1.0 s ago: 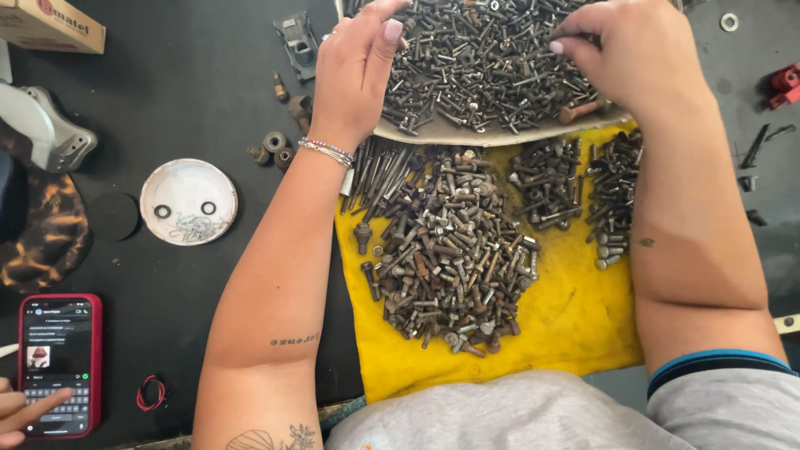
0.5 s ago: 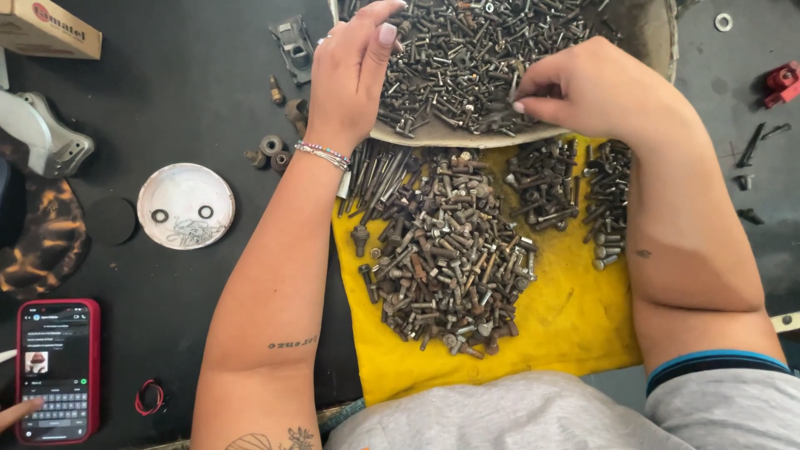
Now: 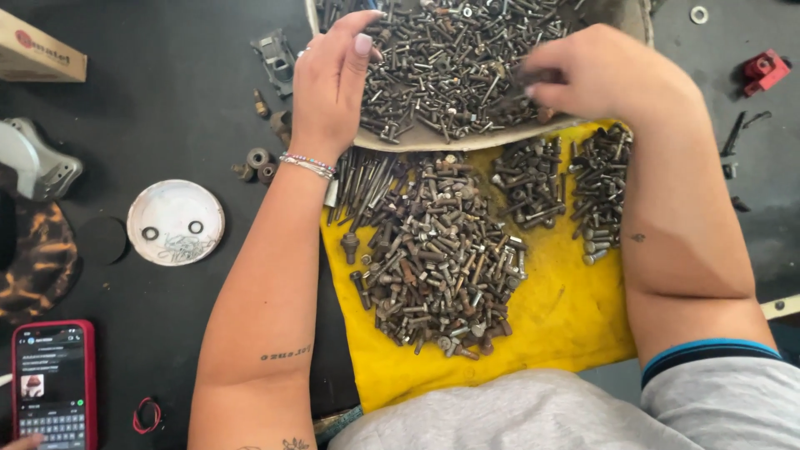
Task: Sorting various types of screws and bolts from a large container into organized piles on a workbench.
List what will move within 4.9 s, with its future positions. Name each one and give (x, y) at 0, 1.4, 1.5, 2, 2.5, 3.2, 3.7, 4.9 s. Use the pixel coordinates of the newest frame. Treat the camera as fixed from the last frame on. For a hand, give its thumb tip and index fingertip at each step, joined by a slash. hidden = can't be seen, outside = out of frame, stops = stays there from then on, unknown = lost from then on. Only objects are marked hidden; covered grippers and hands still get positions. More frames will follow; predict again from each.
right hand: (539, 83)/(527, 74) (567, 76)/(565, 72) (560, 80)/(558, 78) (585, 12)/(589, 4) (590, 38)/(613, 42) (583, 36)/(589, 36) outside (489, 76)/(495, 75)

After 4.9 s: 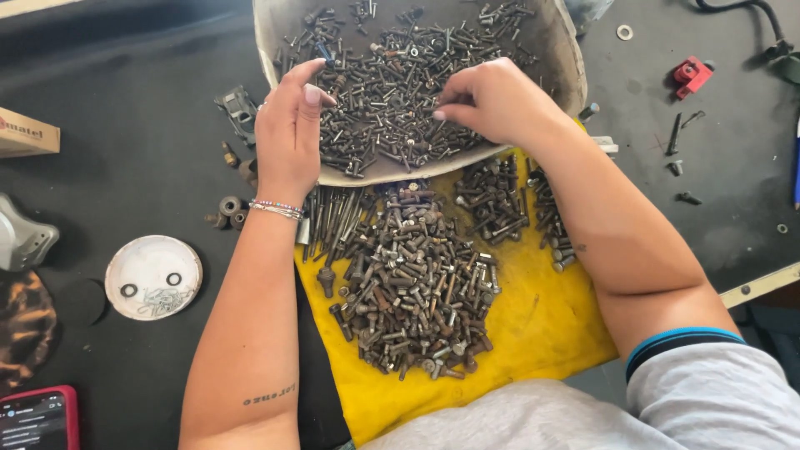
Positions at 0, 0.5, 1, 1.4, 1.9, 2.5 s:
small dark metal bolt: hidden hidden hidden hidden (490, 88) (585, 154)
left hand: (312, 91)/(326, 65) (314, 89)/(328, 65) (319, 91)/(330, 68) (317, 91)/(329, 68) (318, 90)/(331, 69) (357, 112)/(357, 89)
right hand: (439, 110)/(446, 108) (469, 102)/(475, 96) (478, 105)/(487, 100) (493, 100)/(498, 94) (494, 95)/(502, 89) (590, 153)/(590, 149)

